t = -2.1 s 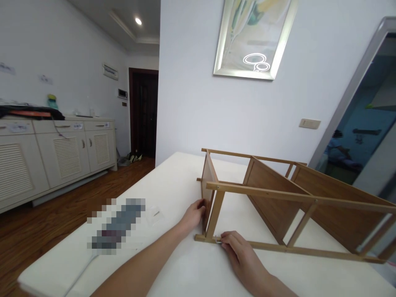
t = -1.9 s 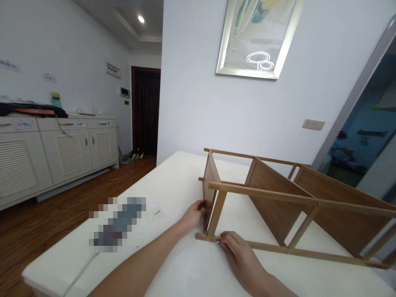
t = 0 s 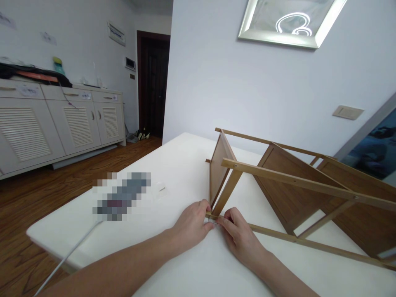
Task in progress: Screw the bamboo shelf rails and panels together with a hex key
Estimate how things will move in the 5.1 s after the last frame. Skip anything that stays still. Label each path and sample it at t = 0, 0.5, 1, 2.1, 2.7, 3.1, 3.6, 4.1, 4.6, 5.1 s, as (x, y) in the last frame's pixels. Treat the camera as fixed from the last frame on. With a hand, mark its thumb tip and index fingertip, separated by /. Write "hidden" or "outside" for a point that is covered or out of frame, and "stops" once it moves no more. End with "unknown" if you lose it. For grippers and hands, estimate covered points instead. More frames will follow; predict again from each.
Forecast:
right hand: (223, 223)/(215, 223) (223, 223)/(216, 226) (225, 223)/(215, 222) (218, 221)/(216, 223) (218, 218)/(219, 218) (219, 218)/(219, 219) (222, 220)/(219, 212) (223, 220)/(220, 215) (225, 220)/(221, 219) (225, 221)/(222, 221)

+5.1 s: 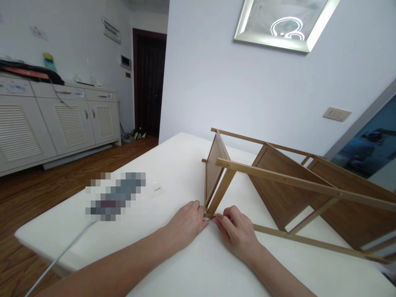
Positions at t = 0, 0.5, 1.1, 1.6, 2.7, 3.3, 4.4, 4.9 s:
small silver hex key: (209, 219) (209, 219) (210, 219) (210, 219) (234, 203) (242, 160) (232, 167) (230, 166)
left hand: (207, 219)/(204, 217) (206, 220)/(203, 218) (206, 220)/(203, 217) (204, 218)/(204, 215) (202, 186)/(202, 190) (221, 162)/(234, 158) (226, 169)/(231, 157) (226, 167)/(231, 158)
right hand: (219, 218)/(216, 218) (219, 217)/(216, 214) (219, 218)/(217, 218) (221, 218)/(218, 219) (250, 206)/(242, 203) (253, 163)/(246, 165) (250, 166)/(233, 163) (246, 164)/(232, 168)

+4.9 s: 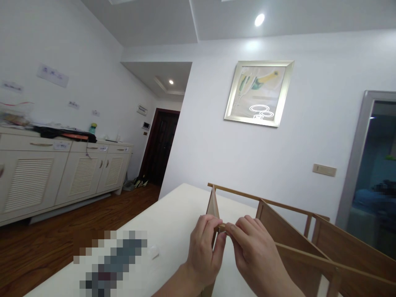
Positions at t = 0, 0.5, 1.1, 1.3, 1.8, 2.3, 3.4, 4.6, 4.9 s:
right hand: (235, 230)/(225, 234) (232, 226)/(222, 232) (235, 226)/(221, 230) (235, 226)/(223, 233) (233, 228)/(221, 236) (226, 220)/(220, 232) (229, 228)/(222, 229) stops

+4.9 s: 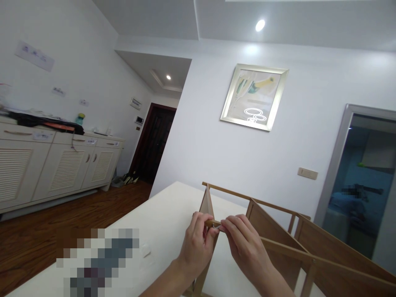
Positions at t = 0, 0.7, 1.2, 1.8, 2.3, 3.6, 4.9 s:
small silver hex key: (217, 227) (218, 227) (217, 227) (217, 227) (216, 227) (213, 221) (270, 245)
left hand: (212, 225)/(214, 219) (212, 225)/(214, 218) (212, 224)/(213, 219) (212, 225)/(214, 218) (217, 234)/(201, 210) (199, 222)/(186, 199) (266, 255)/(264, 240)
right hand: (225, 226)/(219, 225) (226, 227)/(219, 227) (226, 227)/(219, 227) (227, 229)/(215, 223) (222, 226)/(217, 228) (224, 223)/(215, 228) (288, 255)/(273, 245)

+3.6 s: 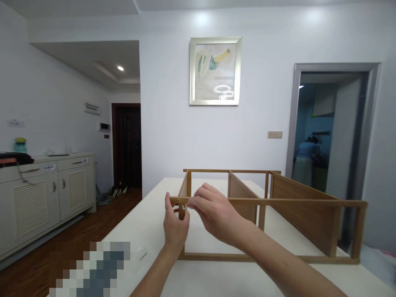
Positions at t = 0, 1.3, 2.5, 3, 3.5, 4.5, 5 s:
small silver hex key: (186, 205) (241, 206) (240, 208) (247, 206) (238, 207) (243, 203) (243, 204)
left hand: (184, 208)/(167, 192) (241, 214)/(238, 203) (238, 212)/(237, 207) (238, 210)/(236, 207) stops
right hand: (195, 203)/(188, 211) (255, 208)/(242, 205) (250, 208)/(236, 206) (249, 208)/(239, 211) (245, 205)/(236, 210) (239, 204)/(240, 196) (243, 205)/(242, 199)

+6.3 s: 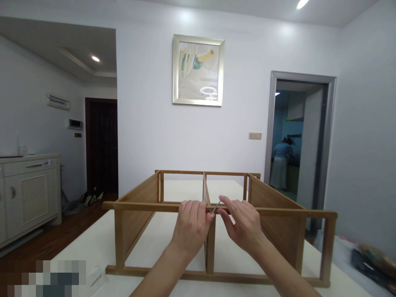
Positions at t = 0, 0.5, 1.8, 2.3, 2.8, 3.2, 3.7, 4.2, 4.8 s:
right hand: (222, 209)/(218, 196) (218, 206)/(215, 196) (218, 207)/(220, 202) stops

